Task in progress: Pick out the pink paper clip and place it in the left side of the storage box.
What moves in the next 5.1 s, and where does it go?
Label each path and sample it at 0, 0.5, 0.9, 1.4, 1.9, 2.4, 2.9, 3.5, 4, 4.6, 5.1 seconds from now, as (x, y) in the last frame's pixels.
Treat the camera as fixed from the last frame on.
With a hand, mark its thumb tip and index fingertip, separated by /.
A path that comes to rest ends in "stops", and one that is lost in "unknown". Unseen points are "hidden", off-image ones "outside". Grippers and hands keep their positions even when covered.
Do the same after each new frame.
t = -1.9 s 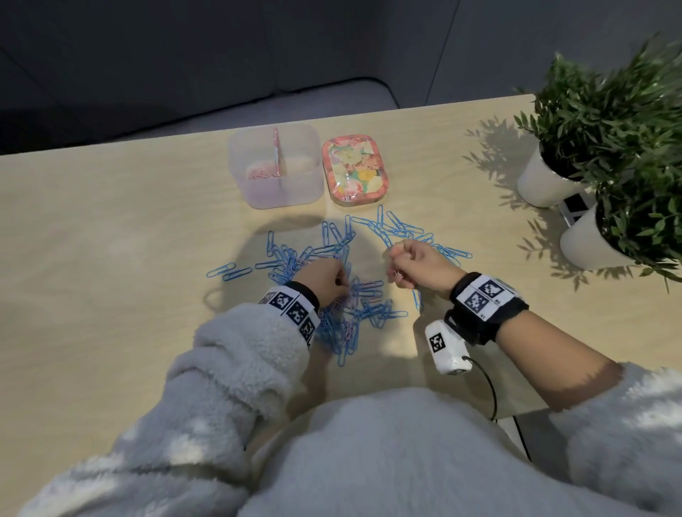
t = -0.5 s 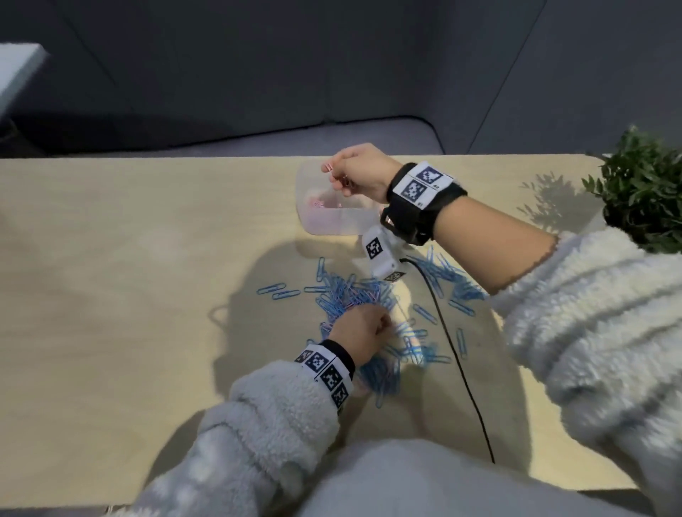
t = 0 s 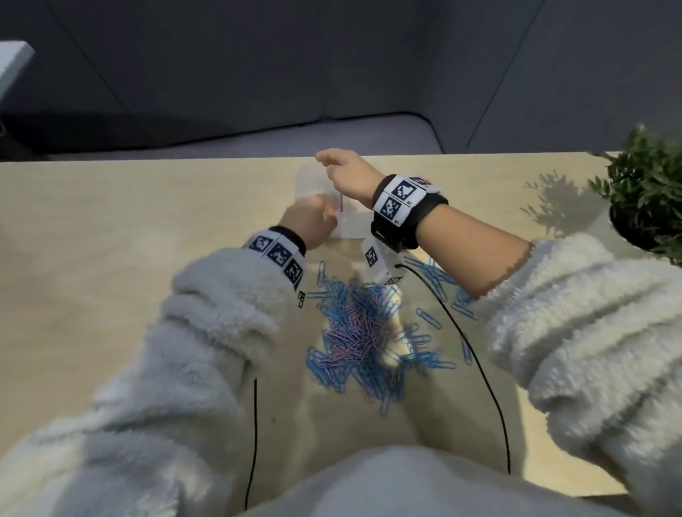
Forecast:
left hand: (330, 211)/(329, 214) (328, 191)/(332, 190) (399, 316)/(397, 310) (386, 300)/(389, 297) (390, 332)/(389, 327) (365, 320)/(359, 325) (332, 335)/(327, 351) (324, 355)/(323, 354) (321, 337)/(318, 341) (285, 342)/(283, 349) (295, 348)/(292, 362)
right hand: (335, 171)/(320, 162) (429, 317)/(418, 322) (443, 323)/(443, 325) (424, 348)/(423, 351) (415, 333)/(417, 342) (414, 361)/(417, 358) (367, 379)/(368, 380) (359, 393)/(377, 381) (374, 372)/(373, 373) (321, 369)/(323, 359) (327, 368)/(337, 364)

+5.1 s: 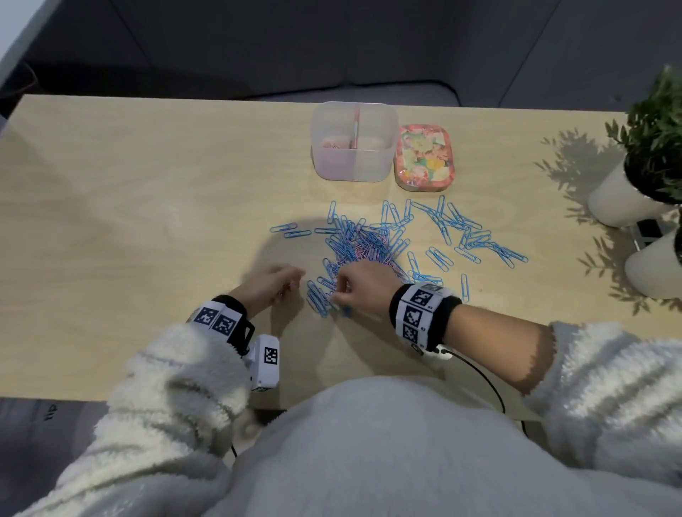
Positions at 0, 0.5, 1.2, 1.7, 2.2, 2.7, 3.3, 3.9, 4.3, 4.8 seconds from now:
bunch of pink paper clips: hidden hidden hidden hidden hidden hidden hidden (397, 221) (349, 117) hidden
bunch of pink paper clips: hidden (292, 287) (291, 278) (291, 271) hidden hidden hidden hidden hidden (340, 142)
left hand: (303, 273)/(300, 282) (305, 297)/(304, 295) (302, 266)/(305, 273) (315, 277)/(308, 278) (301, 279)/(302, 272) (320, 272)/(316, 273) (351, 258)/(351, 266) (348, 279)/(344, 277) (327, 253)/(322, 256) (331, 124)/(326, 121)
right hand: (332, 293)/(341, 292) (363, 279)/(365, 288) (328, 285)/(331, 277) (340, 266)/(336, 263) (337, 283)/(334, 277) (354, 268)/(355, 273) (368, 284)/(373, 288) (385, 208)/(388, 215) (345, 111)/(343, 106) (388, 140)/(372, 137)

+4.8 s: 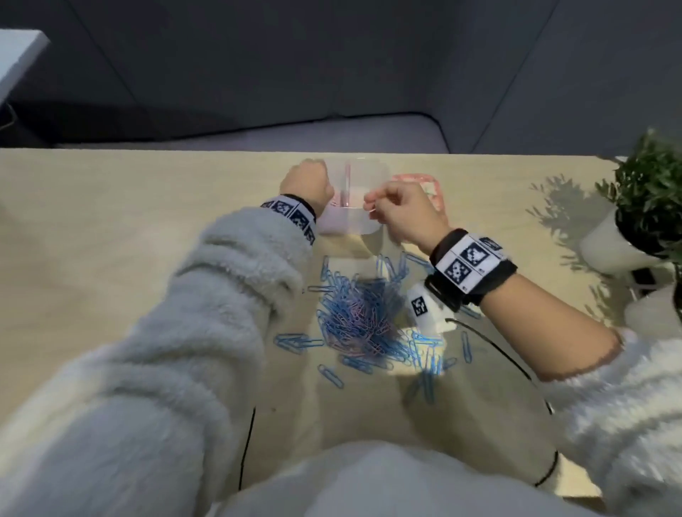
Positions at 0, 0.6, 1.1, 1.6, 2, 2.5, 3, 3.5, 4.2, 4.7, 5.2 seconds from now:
pile of blue and pink paper clips: (360, 318) (366, 329) (369, 337) stops
left hand: (323, 184)/(319, 179) (350, 307)/(344, 295) (353, 311)/(347, 298) (339, 317)/(335, 312) (349, 306)/(342, 304) (348, 282)/(354, 289) (355, 314)/(351, 311) (333, 278)/(333, 292) (336, 271)/(332, 274) (359, 295)/(354, 285) (354, 301)/(349, 295)
right hand: (383, 202)/(366, 199) (380, 308)/(363, 305) (370, 299)/(362, 296) (391, 294)/(388, 292) (400, 302)/(397, 295) (387, 266)/(385, 271) (379, 281)/(379, 285) (374, 273)/(379, 280) (406, 273)/(394, 269) (387, 278)/(389, 283) (389, 311)/(397, 308)

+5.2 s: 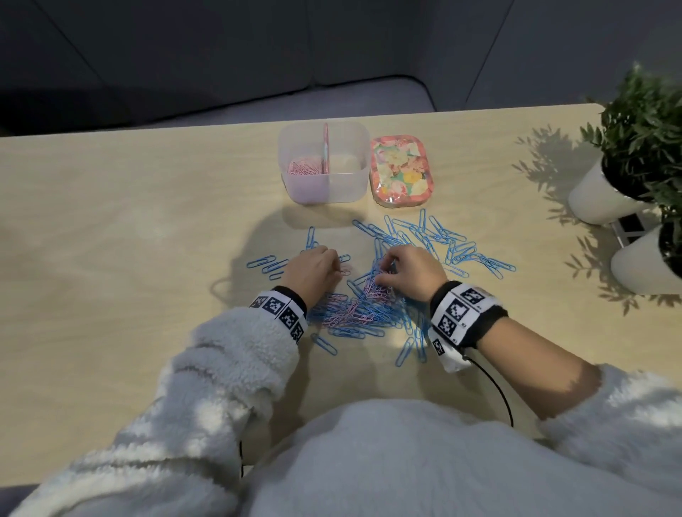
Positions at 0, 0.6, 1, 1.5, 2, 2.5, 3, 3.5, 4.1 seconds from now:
left hand: (341, 269)/(335, 264) (338, 265)/(333, 261) (341, 274)/(334, 264) (337, 274)/(328, 270) (308, 202)/(302, 203) (306, 172)/(304, 161) (350, 251)/(346, 251) (364, 286)/(366, 281) (359, 286)/(354, 284)
right hand: (377, 276)/(384, 273) (402, 269)/(388, 265) (379, 277)/(378, 279) (327, 148)/(326, 148) (311, 132)/(302, 141) (414, 219)/(404, 217) (382, 261)/(385, 260) (406, 252)/(410, 252) (397, 253)/(408, 260)

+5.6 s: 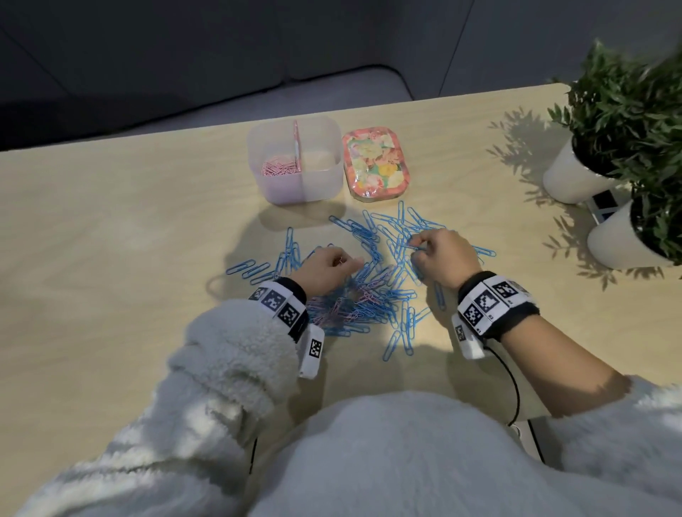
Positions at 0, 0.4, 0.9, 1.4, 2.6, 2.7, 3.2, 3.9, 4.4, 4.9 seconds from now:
bunch of pink paper clips: hidden (405, 266) (415, 262) hidden hidden hidden (390, 268) (356, 219) (330, 181) (277, 166)
left hand: (362, 259)/(352, 271) (346, 269)/(343, 269) (344, 257)/(343, 255) (348, 278)/(346, 280) (327, 280)/(321, 278) (326, 274)/(320, 276) (290, 257)/(289, 267) (313, 281)/(309, 278) (307, 279)/(304, 279) (272, 191)/(269, 191)
right hand: (417, 256)/(410, 252) (394, 277)/(397, 275) (405, 270)/(410, 275) (395, 271)/(401, 283) (362, 288)/(373, 289) (366, 281)/(372, 284) (376, 254)/(377, 259) (368, 290)/(376, 291) (320, 173)/(321, 177) (291, 139)/(274, 141)

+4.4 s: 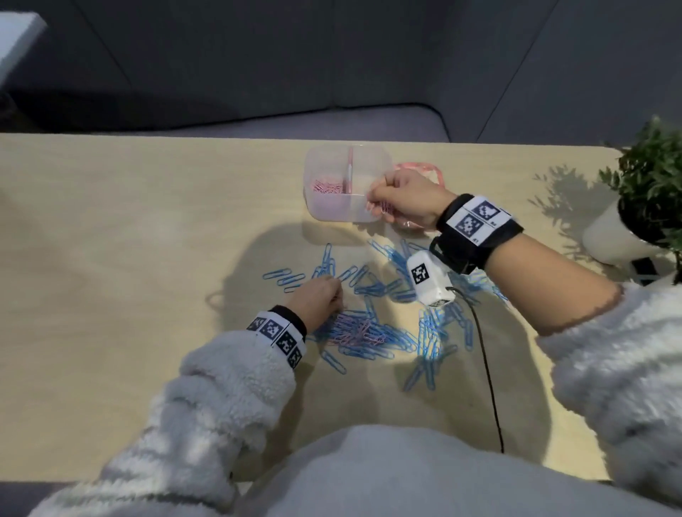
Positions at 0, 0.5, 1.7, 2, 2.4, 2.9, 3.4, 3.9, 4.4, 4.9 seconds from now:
bunch of pink paper clips: (380, 207) (332, 186) hidden hidden hidden hidden hidden hidden hidden hidden
bunch of pink paper clips: hidden hidden hidden hidden hidden hidden (393, 290) (416, 279) (426, 286) (416, 292)
left hand: (339, 296)/(336, 295) (323, 207)/(320, 207) (312, 297)/(312, 296) (313, 293)/(314, 292) (317, 303)/(309, 295) (309, 284)/(314, 281) (311, 299)/(311, 300) (290, 321)/(294, 311) (307, 316)/(304, 314) (319, 291)/(321, 297)
right hand: (372, 198)/(374, 202) (348, 163)/(334, 163) (415, 299)/(412, 303) (385, 305)/(374, 314) (346, 311)/(347, 306) (378, 298)/(370, 299) (394, 284)/(388, 280) (409, 282)/(407, 284) (431, 277)/(422, 278) (421, 285)/(414, 283)

